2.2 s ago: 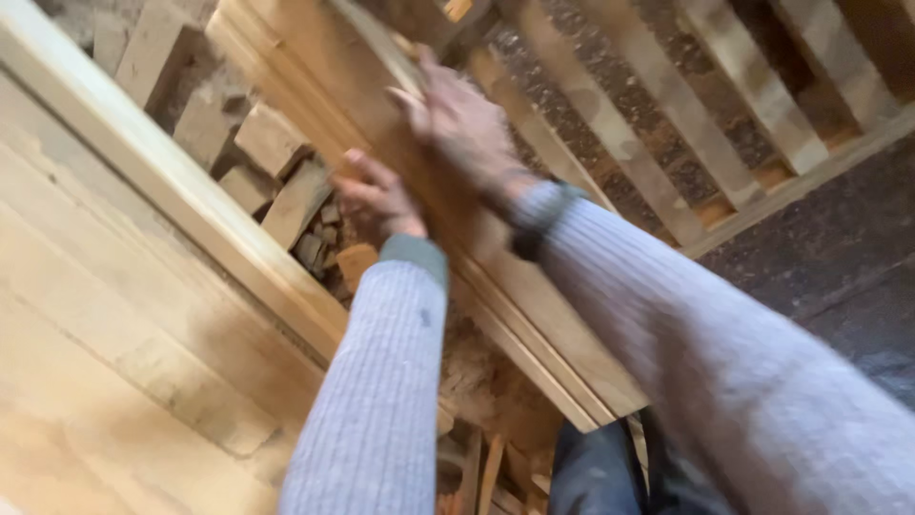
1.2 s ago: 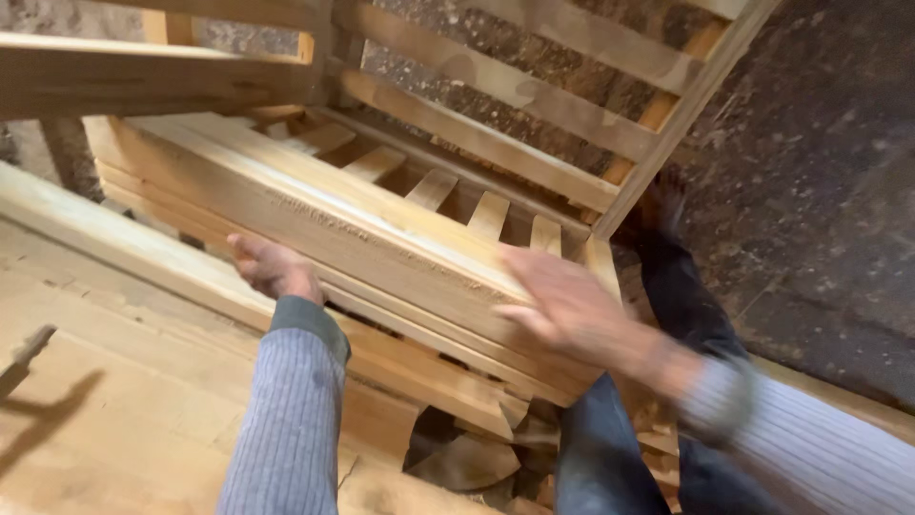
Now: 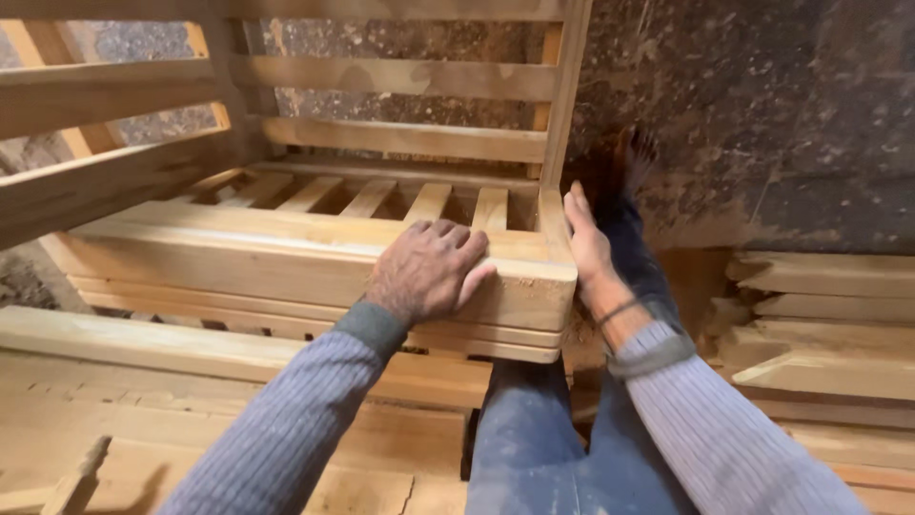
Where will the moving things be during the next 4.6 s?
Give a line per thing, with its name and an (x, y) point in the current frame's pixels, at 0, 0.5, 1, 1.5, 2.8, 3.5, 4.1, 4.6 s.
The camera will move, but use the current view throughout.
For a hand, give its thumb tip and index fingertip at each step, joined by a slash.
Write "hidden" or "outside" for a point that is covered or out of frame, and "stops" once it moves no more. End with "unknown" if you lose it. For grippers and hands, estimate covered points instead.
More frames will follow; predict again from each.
folded piece of sandpaper: hidden (568, 277) (598, 201) (583, 272) (586, 283) (540, 289) (551, 243) (534, 237)
right hand: (577, 211)/(577, 187) (556, 217)/(571, 186) (592, 212)/(598, 200) (588, 261)/(550, 234) (583, 271)/(541, 251) (511, 317)/(578, 263) (552, 260)/(577, 219) (523, 246)/(528, 223)

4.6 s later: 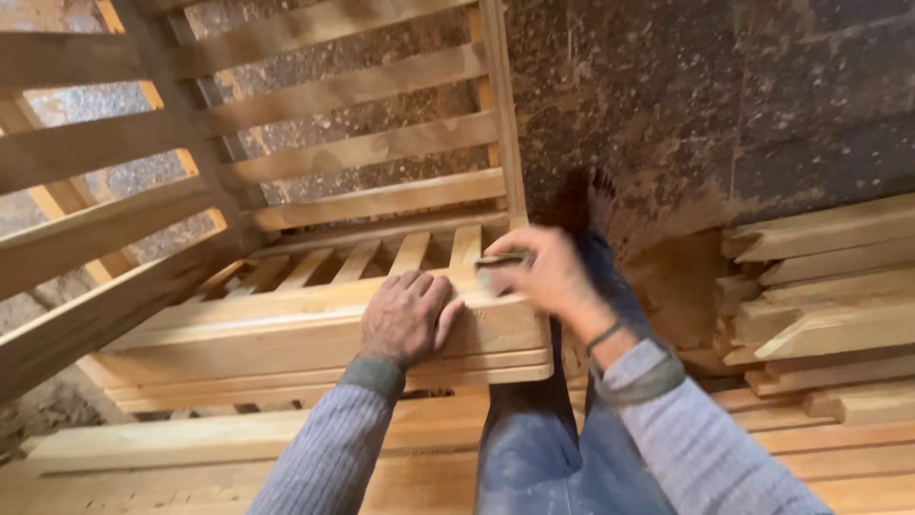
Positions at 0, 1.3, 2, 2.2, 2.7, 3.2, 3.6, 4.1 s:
folded piece of sandpaper: (502, 266) (536, 255) (536, 271) (527, 238) (529, 267) (531, 236) (534, 268) (529, 241)
left hand: (460, 304)/(443, 298) (452, 317)/(440, 290) (448, 321)/(439, 289) (447, 321)/(438, 290) (448, 322)/(436, 291) stops
right hand: (494, 277)/(494, 255) (560, 264)/(529, 239) (549, 268)/(525, 241) (529, 247)/(507, 232) (517, 262)/(504, 250) (520, 252)/(504, 237) (527, 257)/(507, 258) (554, 254)/(514, 231)

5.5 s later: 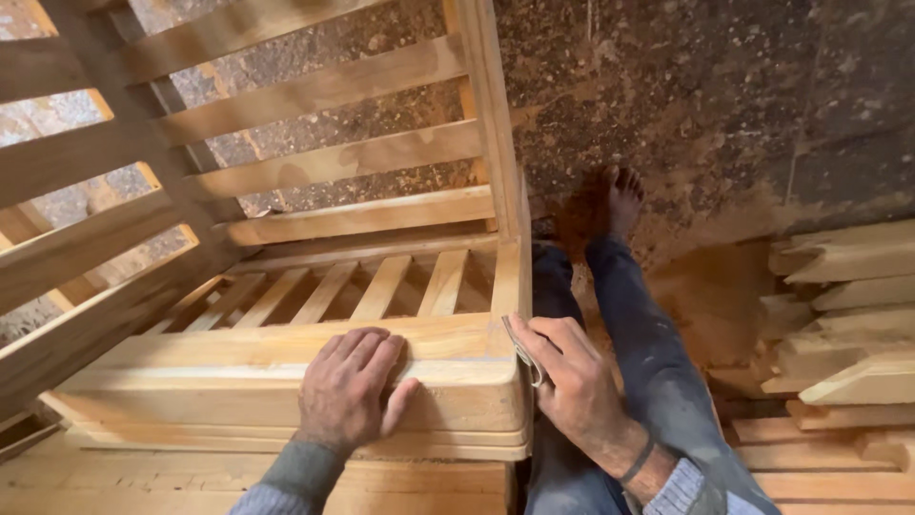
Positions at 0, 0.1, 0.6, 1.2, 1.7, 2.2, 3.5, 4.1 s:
folded piece of sandpaper: (523, 352) (523, 320) (522, 283) (529, 275) (530, 294) (530, 300) (523, 376) (523, 287)
right hand: (541, 351)/(516, 312) (537, 310)/(507, 276) (539, 315)/(513, 274) (540, 296)/(516, 260) (532, 298)/(511, 271) (535, 299)/(505, 277) (538, 369)/(506, 325) (537, 303)/(514, 275)

